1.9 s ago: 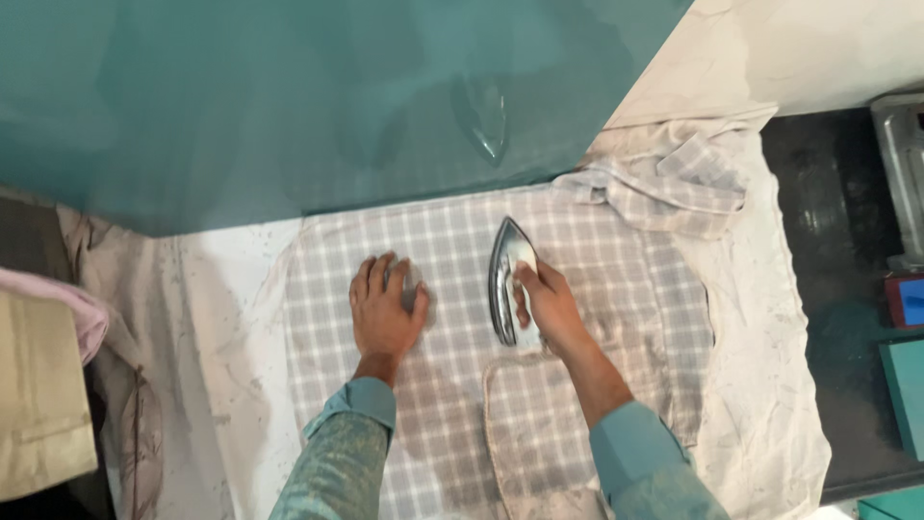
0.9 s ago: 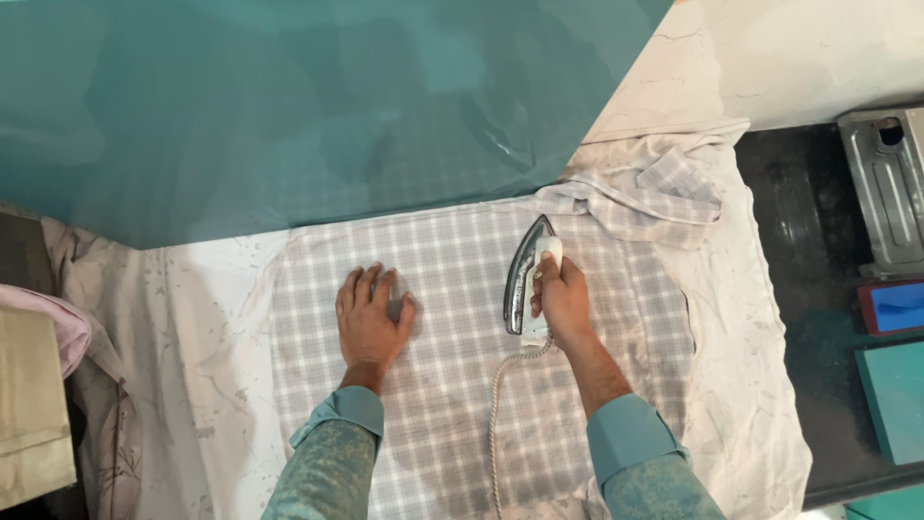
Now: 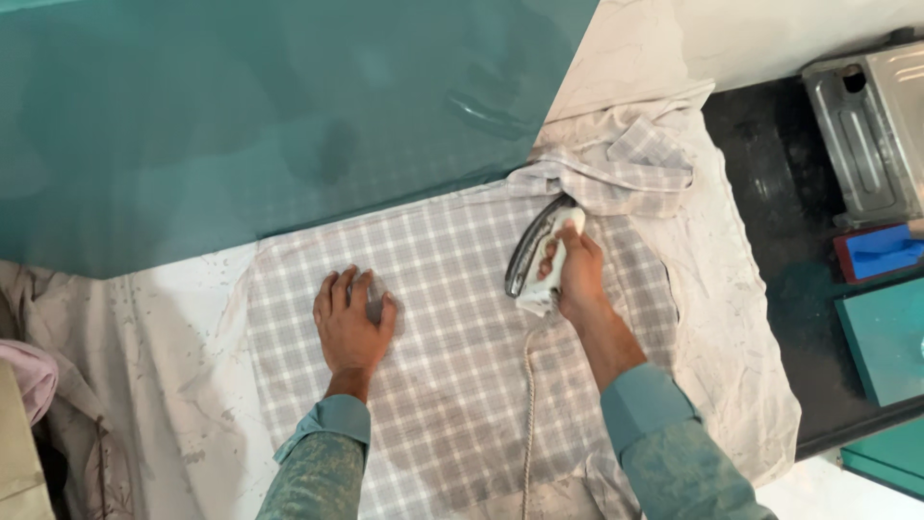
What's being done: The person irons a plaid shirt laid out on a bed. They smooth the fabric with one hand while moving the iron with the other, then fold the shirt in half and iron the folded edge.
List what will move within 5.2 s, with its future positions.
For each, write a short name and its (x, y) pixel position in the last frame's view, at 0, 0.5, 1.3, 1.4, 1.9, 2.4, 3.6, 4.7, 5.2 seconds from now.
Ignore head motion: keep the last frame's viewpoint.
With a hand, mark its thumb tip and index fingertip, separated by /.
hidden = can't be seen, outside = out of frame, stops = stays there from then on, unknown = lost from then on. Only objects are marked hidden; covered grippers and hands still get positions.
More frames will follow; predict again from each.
white and chrome clothes iron: (544, 253) (579, 267) (569, 248) (561, 254) (569, 254) (585, 259) (477, 270) (431, 275) (429, 275)
right hand: (574, 221)/(562, 232) (614, 245)/(597, 251) (598, 217)/(584, 227) (594, 219)/(583, 227) (601, 226)/(586, 233) (622, 239)/(607, 240) (478, 236)/(480, 243) (422, 251)/(418, 268) (489, 324)/(503, 284)

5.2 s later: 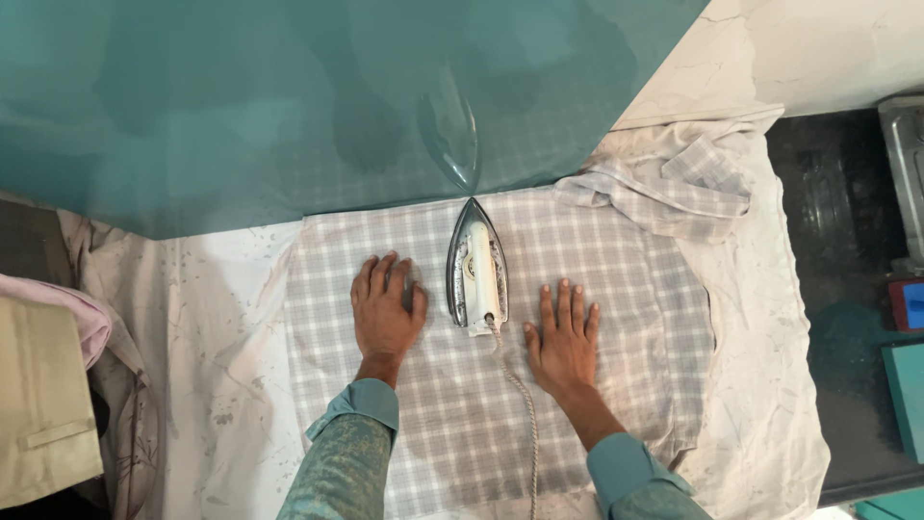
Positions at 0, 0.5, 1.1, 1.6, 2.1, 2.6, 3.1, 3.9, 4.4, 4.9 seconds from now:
white and chrome clothes iron: (476, 267) (476, 267) (457, 264) (413, 279) (366, 286) (356, 294) (446, 294) (462, 283) (532, 364) (662, 468)
left hand: (417, 284)/(407, 262) (420, 282)/(405, 261) (477, 276)/(468, 259) (421, 282)/(416, 265) (372, 284)/(364, 273) (357, 287)/(353, 281) (469, 295)/(463, 295) (481, 274)/(475, 277) (537, 354)/(557, 347) outside
right hand: (530, 323)/(548, 285) (530, 323)/(547, 283) (528, 320)/(544, 282) (528, 322)/(543, 283) (529, 322)/(545, 283) (529, 324)/(545, 285) (528, 323)/(543, 283) (526, 321)/(544, 281) (560, 370)/(564, 346) (716, 441)/(695, 426)

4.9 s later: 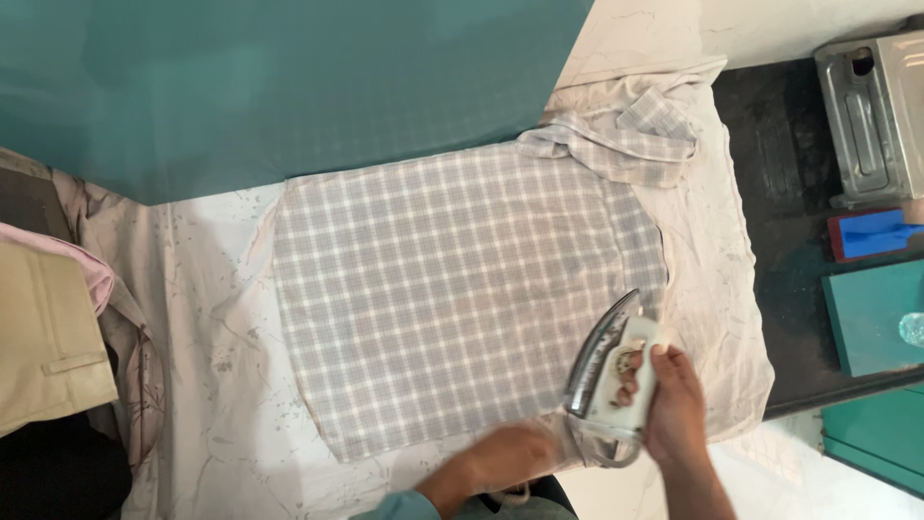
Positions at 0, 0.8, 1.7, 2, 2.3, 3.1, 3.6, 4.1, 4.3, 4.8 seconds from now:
white and chrome clothes iron: (612, 378) (538, 349) (569, 347) (580, 340) (581, 366) (558, 353) (507, 360) (496, 360) (500, 354) (469, 368)
left hand: (547, 453)/(557, 446) (447, 343)/(433, 305) (452, 344)/(435, 305) (454, 344)/(437, 305) (454, 343)/(437, 304) (447, 345)/(430, 304) (445, 342)/(429, 302) (443, 341)/(427, 301) (444, 341)/(427, 302) (427, 334)/(416, 296)
right hand: (655, 345)/(639, 337) (548, 340)/(549, 343) (604, 328)/(581, 337) (610, 323)/(593, 334) (614, 348)/(595, 355) (573, 334)/(563, 357) (507, 349)/(504, 367) (495, 354)/(499, 360) (500, 346)/(502, 355) (476, 358)/(465, 372)

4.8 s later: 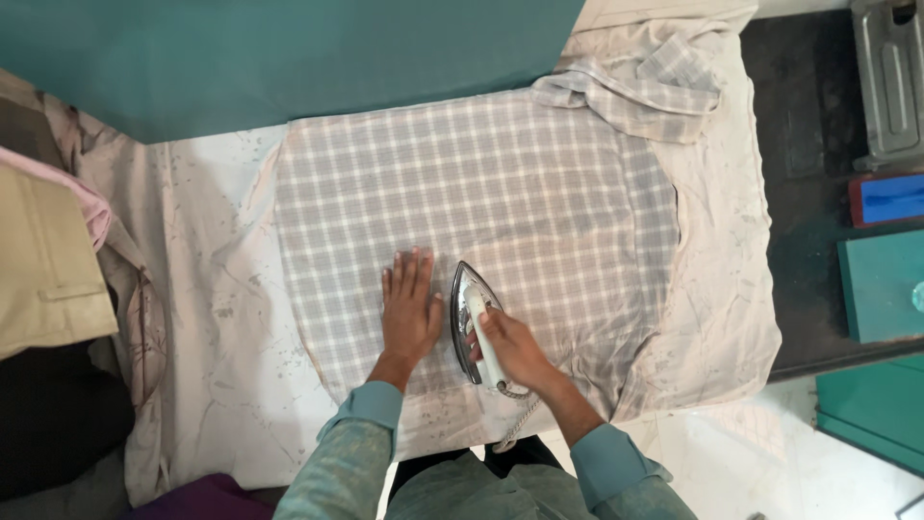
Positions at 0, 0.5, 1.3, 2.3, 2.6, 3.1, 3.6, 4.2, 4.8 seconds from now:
white and chrome clothes iron: (478, 325) (483, 322) (390, 331) (319, 316) (293, 285) (280, 279) (423, 248) (443, 263) (484, 272)
left hand: (437, 289)/(428, 250) (505, 328)/(502, 320) (393, 338)/(388, 333) (316, 319)/(317, 313) (293, 286)/(297, 278) (279, 282)/(281, 276) (427, 240)/(419, 239) (458, 251)/(463, 259) (457, 264)/(453, 258)
right hand: (486, 315)/(473, 329) (534, 308)/(557, 274) stops

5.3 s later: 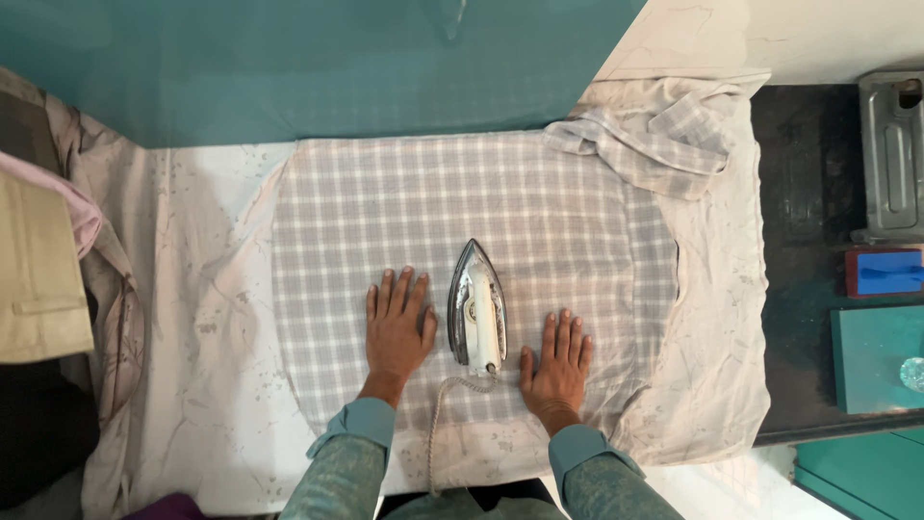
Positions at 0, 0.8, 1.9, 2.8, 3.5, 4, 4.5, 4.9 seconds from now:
white and chrome clothes iron: (476, 308) (473, 306) (497, 313) (552, 318) (549, 304) (550, 321) (502, 309) (498, 317)
right hand: (528, 347)/(554, 313) (485, 315)/(486, 308) (503, 302)/(492, 316) (567, 309)/(555, 327) (566, 288)/(552, 306) (566, 306)/(552, 324) (504, 298)/(499, 318) (500, 297)/(495, 320)

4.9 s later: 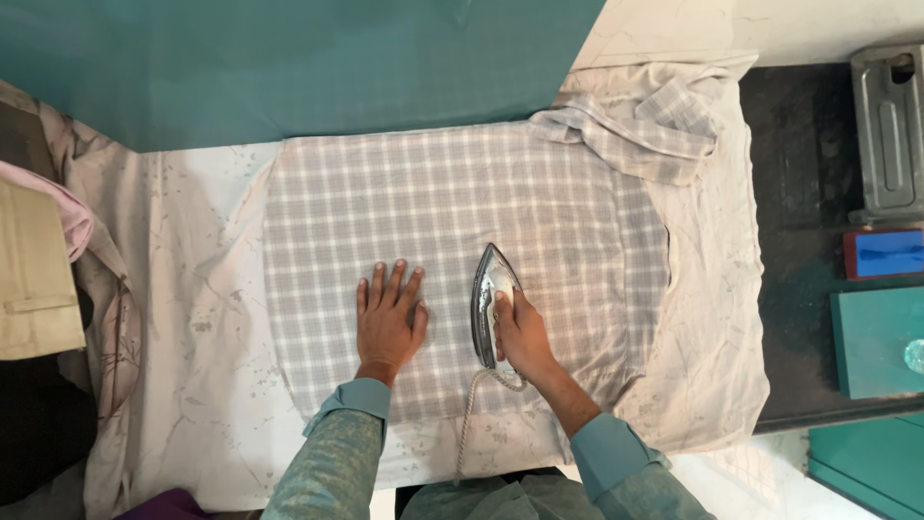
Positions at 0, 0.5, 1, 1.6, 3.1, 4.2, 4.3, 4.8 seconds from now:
white and chrome clothes iron: (497, 308) (490, 294) (496, 306) (496, 306) (436, 303) (375, 318) (362, 318) (312, 310)
left hand: (420, 301)/(418, 268) (417, 302)/(416, 269) (422, 303)/(422, 269) (424, 300)/(420, 266) (454, 302)/(452, 303) (377, 312)/(385, 318) (359, 309)/(366, 312) (304, 297)/(311, 311)
right hand: (497, 287)/(494, 310) (491, 284)/(486, 305) (541, 304)/(558, 274) (533, 306)/(558, 269) stops

